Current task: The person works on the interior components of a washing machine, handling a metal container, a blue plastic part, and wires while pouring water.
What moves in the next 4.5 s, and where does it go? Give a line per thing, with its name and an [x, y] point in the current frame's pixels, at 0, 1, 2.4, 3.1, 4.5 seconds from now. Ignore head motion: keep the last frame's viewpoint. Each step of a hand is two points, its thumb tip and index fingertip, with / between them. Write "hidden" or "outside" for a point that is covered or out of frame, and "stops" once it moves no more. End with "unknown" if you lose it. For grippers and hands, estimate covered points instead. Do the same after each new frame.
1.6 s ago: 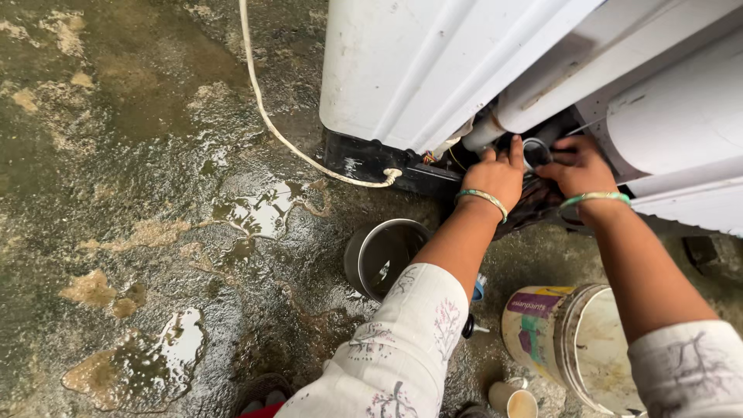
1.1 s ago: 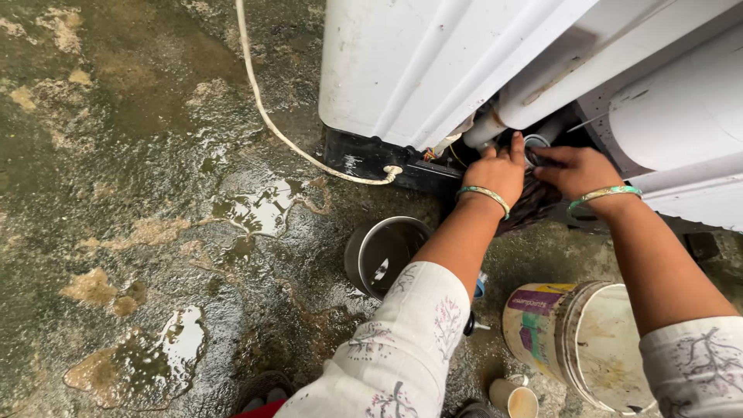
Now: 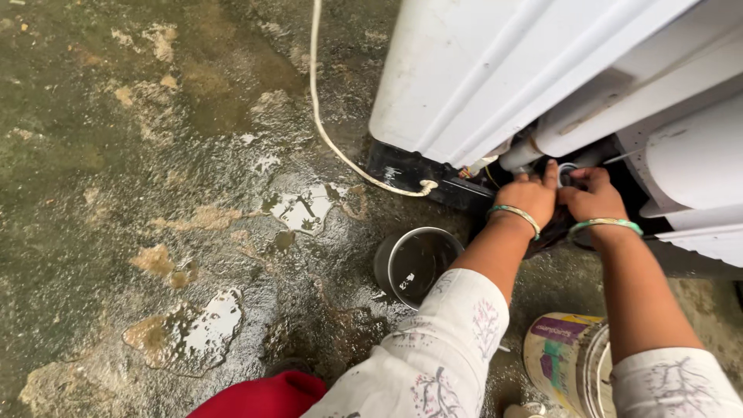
right hand: [557, 192]/[574, 176] [564, 196]/[559, 193] [570, 205]/[551, 190] [573, 202]/[585, 178] [566, 181]/[581, 175]

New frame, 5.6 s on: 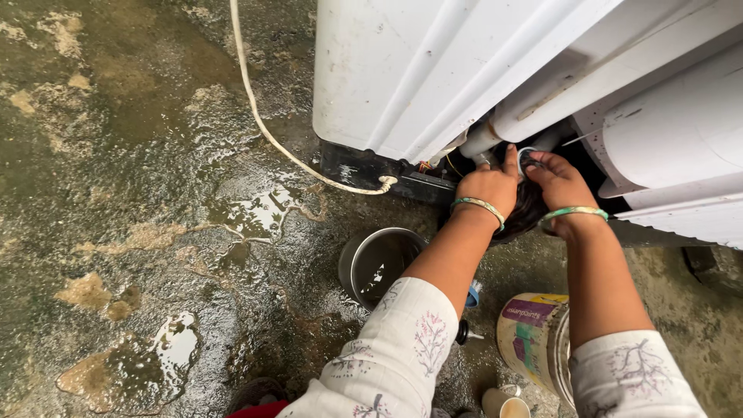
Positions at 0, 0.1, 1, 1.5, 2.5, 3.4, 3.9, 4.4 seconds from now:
dark patterned cloth: [526, 209] [528, 207] [524, 216] [520, 278] [513, 276] stops
left hand: [516, 177]/[509, 145] [519, 179]/[510, 145] [514, 180]/[508, 147] [519, 199]/[512, 160] [506, 228]/[507, 163] [502, 218]/[511, 166] stops
right hand: [531, 167]/[527, 157] [536, 171]/[528, 159] [546, 179]/[543, 161] [564, 258]/[562, 237] [511, 172]/[527, 170] [536, 182]/[545, 161] [517, 175]/[537, 172] [509, 178]/[525, 160]

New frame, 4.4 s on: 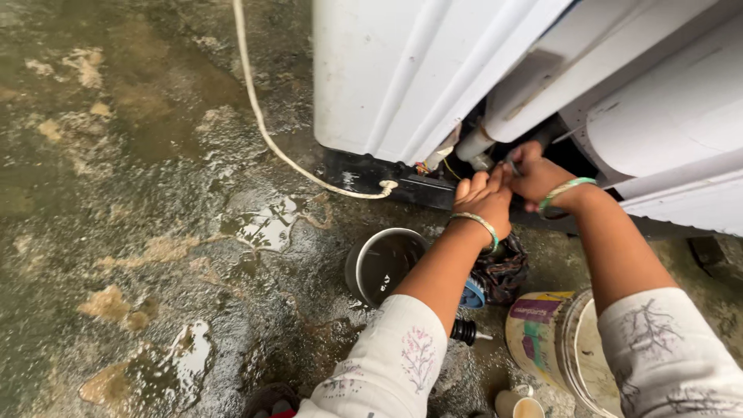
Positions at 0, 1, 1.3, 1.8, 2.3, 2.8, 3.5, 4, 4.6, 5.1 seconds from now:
blue scrub brush: [471, 294] [471, 294] [471, 294] [471, 294] [471, 294] [471, 294] [456, 282] [575, 212] [564, 167] [551, 167]
left hand: [499, 219]/[504, 168] [494, 213]/[503, 165] [495, 211]/[508, 164] [493, 214]/[507, 165] [495, 217]/[513, 181] [493, 231]/[514, 196] [513, 219]/[513, 171] [532, 170]/[500, 149] [534, 169]/[501, 150] [526, 163]/[488, 144]
right hand: [505, 178]/[519, 160] [520, 190]/[526, 193] [513, 176]/[514, 176] [531, 195]/[543, 164] [531, 229]/[525, 198] [486, 270]/[486, 257] [446, 293]/[449, 254] [564, 238]/[574, 203] [534, 201]/[546, 161] [538, 203]/[540, 165]

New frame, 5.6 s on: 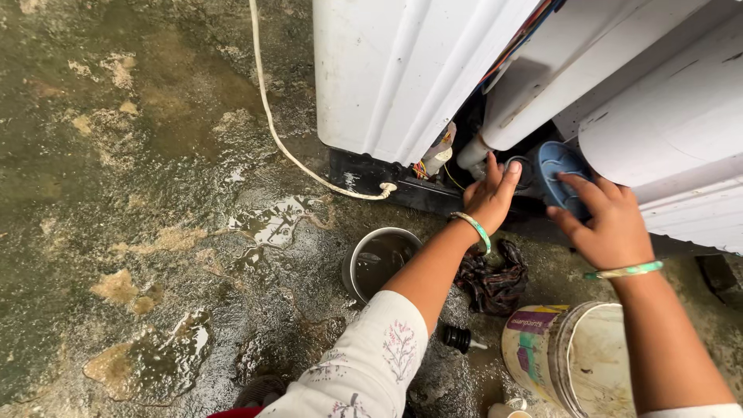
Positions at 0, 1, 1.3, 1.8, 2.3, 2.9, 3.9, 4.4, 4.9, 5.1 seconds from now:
blue scrub brush: [563, 178] [534, 176] [546, 183] [534, 179] [537, 173] [533, 183] [528, 184] [536, 192] [533, 173] [546, 182]
right hand: [551, 217]/[562, 179] [529, 211]/[534, 178] [542, 215]/[546, 183] [522, 211]/[534, 181] [527, 203]/[538, 173] [533, 219]/[532, 185] [512, 223]/[520, 189] [524, 222]/[529, 188] [524, 210]/[531, 179] [530, 211]/[538, 180]

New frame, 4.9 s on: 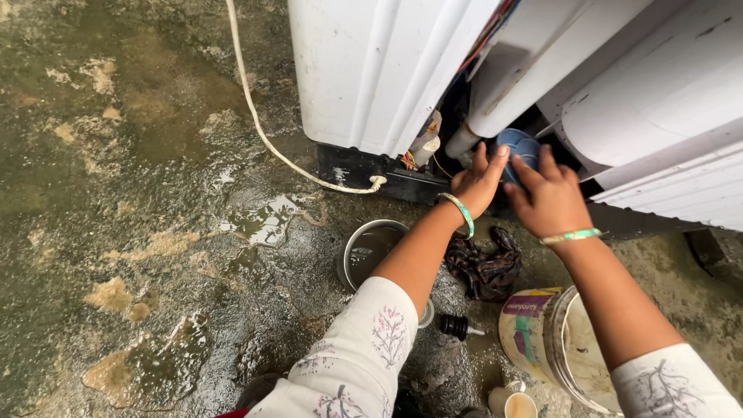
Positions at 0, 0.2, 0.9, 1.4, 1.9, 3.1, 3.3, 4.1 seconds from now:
blue scrub brush: [518, 157] [531, 165] [515, 154] [536, 162] [518, 158] [468, 332] [455, 327] hidden
round metal pot: [377, 257] [377, 257] [377, 257] [377, 257] [377, 257] [377, 257] [377, 257] [419, 280]
left hand: [502, 151]/[480, 144] [501, 149]/[479, 143] [512, 160]/[494, 149] [514, 162]/[484, 149] [514, 159]/[484, 146] [478, 202]/[469, 202] [463, 205]/[453, 206] [441, 255]/[435, 243]
right hand: [512, 194]/[518, 163] [518, 195]/[524, 163] [511, 195]/[518, 161] [519, 200]/[524, 166] [510, 199]/[516, 166] [413, 301]/[402, 270] [418, 306]/[404, 283] [382, 287]/[387, 291]

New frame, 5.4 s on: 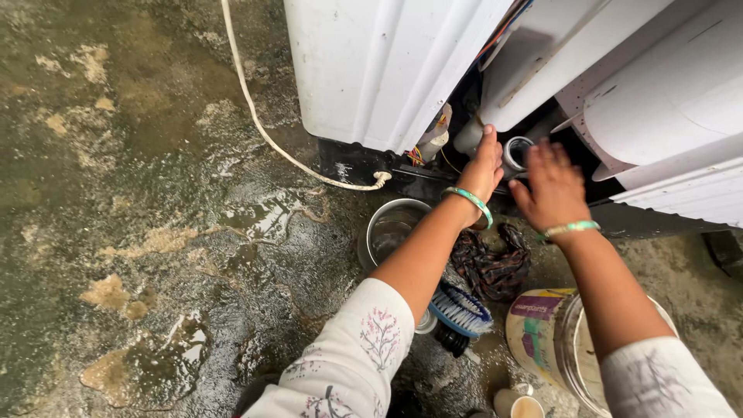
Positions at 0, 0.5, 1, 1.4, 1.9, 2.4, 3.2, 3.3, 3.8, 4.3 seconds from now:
left hand: [485, 130]/[495, 141] [488, 131]/[499, 139] [488, 128]/[494, 140] [487, 140]/[489, 166] [484, 159]/[469, 192] [485, 164]/[464, 174] [518, 148]/[517, 147] [502, 136]/[497, 162] [495, 133]/[503, 142] [501, 136]/[497, 164]
right hand: [512, 185]/[529, 149] [509, 143]/[540, 115] [510, 178]/[522, 146] [443, 255]/[431, 253] [392, 262]/[396, 263] [405, 236]/[411, 247] [505, 173]/[513, 168] [509, 174]/[509, 160] [529, 181]/[518, 167] [514, 176]/[535, 147]

